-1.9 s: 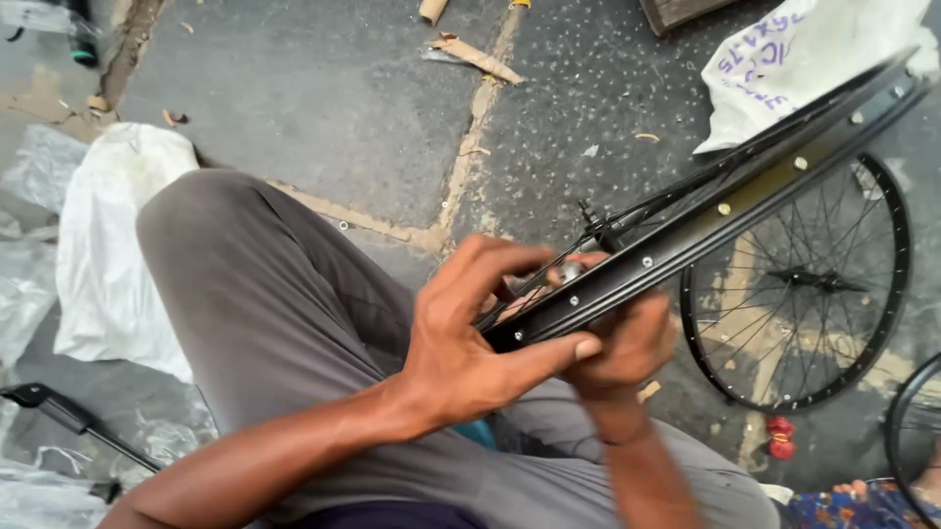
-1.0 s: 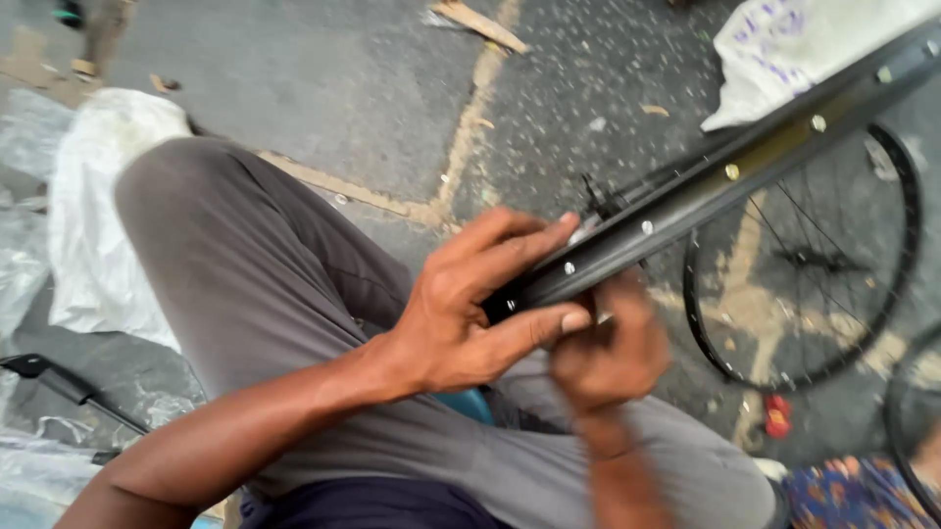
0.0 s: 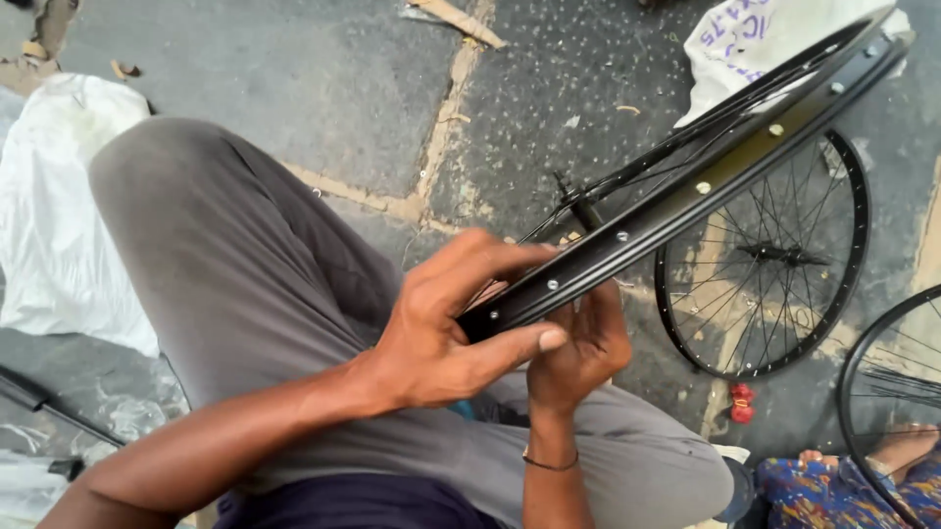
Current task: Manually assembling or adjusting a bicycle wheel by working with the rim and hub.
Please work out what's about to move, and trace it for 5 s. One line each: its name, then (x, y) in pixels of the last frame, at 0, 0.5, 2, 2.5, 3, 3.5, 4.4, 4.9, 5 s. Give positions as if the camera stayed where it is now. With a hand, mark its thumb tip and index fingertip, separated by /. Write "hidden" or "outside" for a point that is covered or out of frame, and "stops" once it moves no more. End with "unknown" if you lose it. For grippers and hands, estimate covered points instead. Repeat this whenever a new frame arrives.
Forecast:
black spoked bicycle wheel: (669, 206) (660, 177) (633, 165) (647, 191) (654, 210) (669, 197) (638, 200) (632, 191) (633, 189)
small metal spoke wrench: hidden hidden hidden (542, 250) hidden hidden (549, 252) (514, 252) hidden
left hand: (555, 348)/(547, 262) (544, 302)/(527, 228) (536, 292)/(501, 227) (549, 319)/(516, 258) (530, 349)/(537, 261) (540, 339)/(556, 234) (534, 332)/(497, 233) (531, 322)/(497, 230) (528, 328)/(508, 253)
right hand: (568, 295)/(580, 276) (538, 291)/(547, 251) (506, 279)/(505, 253) (562, 285)/(538, 242) (548, 333)/(570, 294) (567, 298)/(573, 272) (503, 257)/(554, 256) (539, 289)/(566, 234) (542, 299)/(558, 222)

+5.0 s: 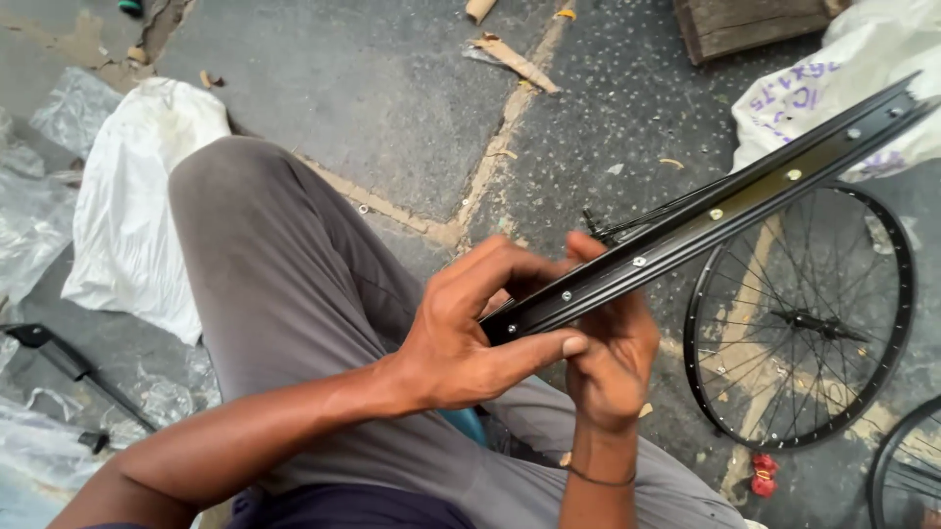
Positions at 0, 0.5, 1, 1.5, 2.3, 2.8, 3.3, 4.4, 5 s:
black spoked bicycle wheel: (695, 225) (706, 216) (689, 236) (727, 224) (721, 242) (722, 251) (725, 249) (713, 235) (719, 247)
small metal spoke wrench: hidden hidden hidden hidden (584, 280) (582, 286) (646, 322) hidden hidden
left hand: (573, 349)/(559, 273) (591, 360)/(601, 279) (581, 347)/(593, 252) (594, 357)/(602, 267) (597, 356)/(588, 258) (591, 352)/(562, 263) (569, 366)/(591, 286) (589, 364)/(587, 286) (592, 374)/(608, 282)
right hand: (588, 322)/(609, 249) (562, 314)/(607, 308) (591, 309)/(638, 261) (567, 320)/(619, 315) (622, 323)/(637, 284) (561, 294)/(603, 290) (641, 341)/(679, 321) (603, 321)/(632, 253) (673, 305)/(680, 270)

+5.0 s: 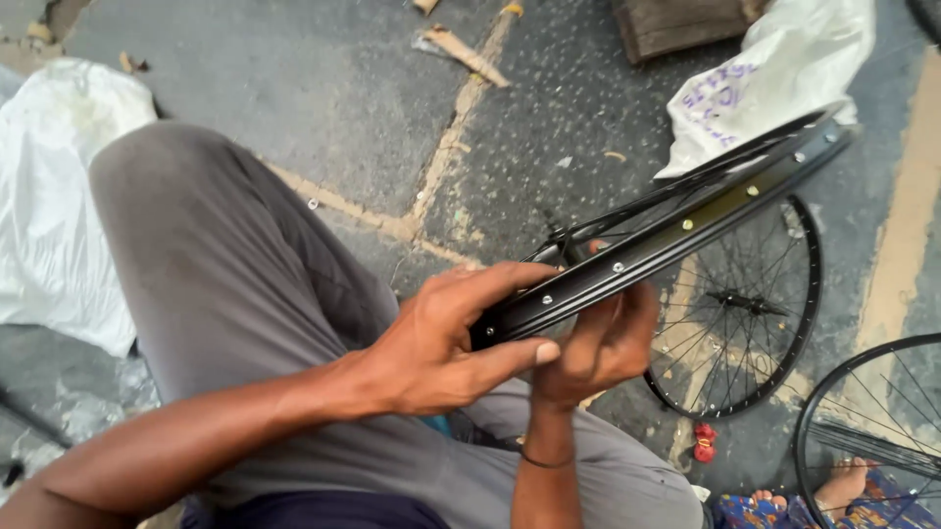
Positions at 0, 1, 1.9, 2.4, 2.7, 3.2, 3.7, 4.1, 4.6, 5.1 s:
black spoked bicycle wheel: (657, 235) (654, 225) (636, 218) (636, 225) (642, 235) (650, 234) (663, 214) (679, 234) (653, 236) (631, 201)
small metal spoke wrench: hidden hidden hidden hidden hidden hidden hidden (613, 318) (584, 307) (555, 297)
left hand: (550, 358)/(562, 271) (540, 336)/(541, 243) (515, 337)/(517, 245) (521, 343)/(508, 274) (519, 352)/(500, 291) (510, 314)/(488, 306) (511, 298)/(485, 288) (578, 334)/(575, 263) (543, 347)/(521, 296) (572, 325)/(559, 211)
right hand: (619, 292)/(624, 260) (516, 323)/(566, 302) (578, 263)/(587, 236) (538, 327)/(563, 262) (511, 332)/(540, 273) (540, 319)/(563, 290) (519, 325)/(519, 286) (614, 340)/(651, 316) (524, 322)/(532, 281) (518, 304)/(545, 291)

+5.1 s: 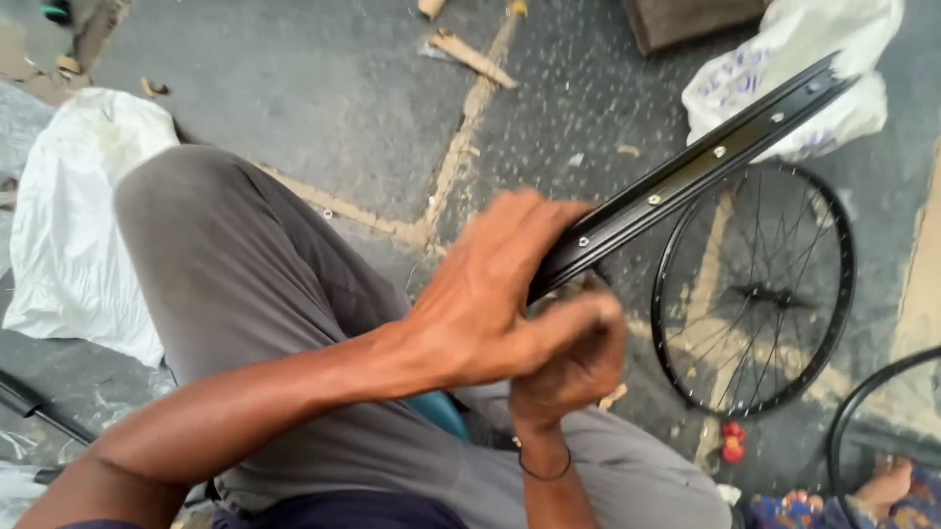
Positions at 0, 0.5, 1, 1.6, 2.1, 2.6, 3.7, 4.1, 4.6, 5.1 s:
black spoked bicycle wheel: (669, 191) (685, 225) (691, 231) (709, 213) (705, 231) (685, 231) (679, 193) (684, 213) (681, 205) (680, 228)
small metal spoke wrench: (583, 290) (553, 279) (547, 279) (586, 243) hidden hidden hidden hidden (613, 299) (589, 325)
left hand: (601, 321)/(590, 202) (555, 347)/(535, 270) (554, 355)/(537, 264) (581, 332)/(583, 253) (568, 357)/(554, 282) (585, 376)/(581, 240) (560, 346)/(575, 249) (565, 329)/(538, 239) (569, 316)/(560, 249) (560, 344)/(540, 276)
right hand: (543, 297)/(571, 284) (578, 331)/(571, 274) (519, 302)/(569, 288) (604, 317)/(640, 297) (552, 296)/(592, 266) (548, 330)/(576, 300) (555, 309)/(599, 281) (526, 280)/(571, 267) (603, 324)/(637, 301) (543, 291)/(559, 255)

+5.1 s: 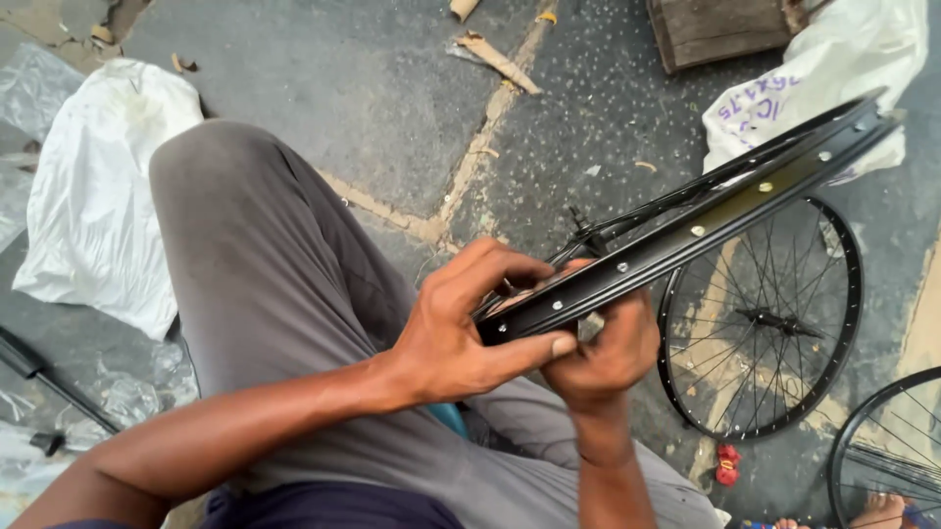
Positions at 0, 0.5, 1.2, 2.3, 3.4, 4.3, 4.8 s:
black spoked bicycle wheel: (681, 232) (672, 212) (686, 237) (669, 248) (678, 216) (679, 272) (688, 266)
small metal spoke wrench: (590, 326) (594, 310) hidden (560, 287) hidden (607, 358) hidden
left hand: (563, 341)/(546, 274) (561, 339)/(549, 282) (573, 364)/(559, 294) (562, 351)/(541, 290) (562, 349)/(568, 255) (568, 370)/(564, 301) (558, 372)/(540, 314)
right hand: (546, 292)/(563, 257) (565, 311)/(579, 259) (575, 330)/(577, 271) (574, 342)/(558, 289) (544, 330)/(581, 298) (591, 372)/(611, 352) (533, 340)/(558, 293)

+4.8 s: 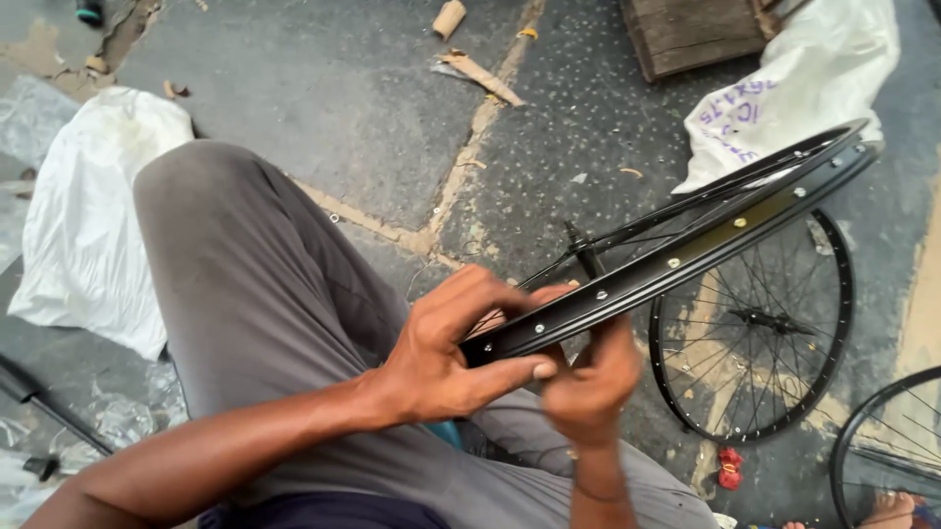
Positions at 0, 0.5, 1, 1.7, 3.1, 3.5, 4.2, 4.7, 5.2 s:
black spoked bicycle wheel: (665, 257) (635, 230) (658, 226) (634, 195) (638, 223) (643, 234) (637, 217) (633, 239) (644, 239)
left hand: (543, 370)/(522, 313) (526, 356)/(526, 276) (530, 362)/(541, 273) (539, 310)/(535, 241) (528, 349)/(523, 272) (536, 356)/(512, 292) (530, 337)/(524, 260) (529, 349)/(502, 290) (529, 371)/(514, 298)
right hand: (520, 341)/(543, 292) (550, 321)/(583, 266) (522, 336)/(563, 311) (523, 310)/(524, 286) (551, 309)/(576, 279) (524, 306)/(540, 268) (530, 308)/(549, 275) (523, 328)/(543, 273) (493, 323)/(511, 288)

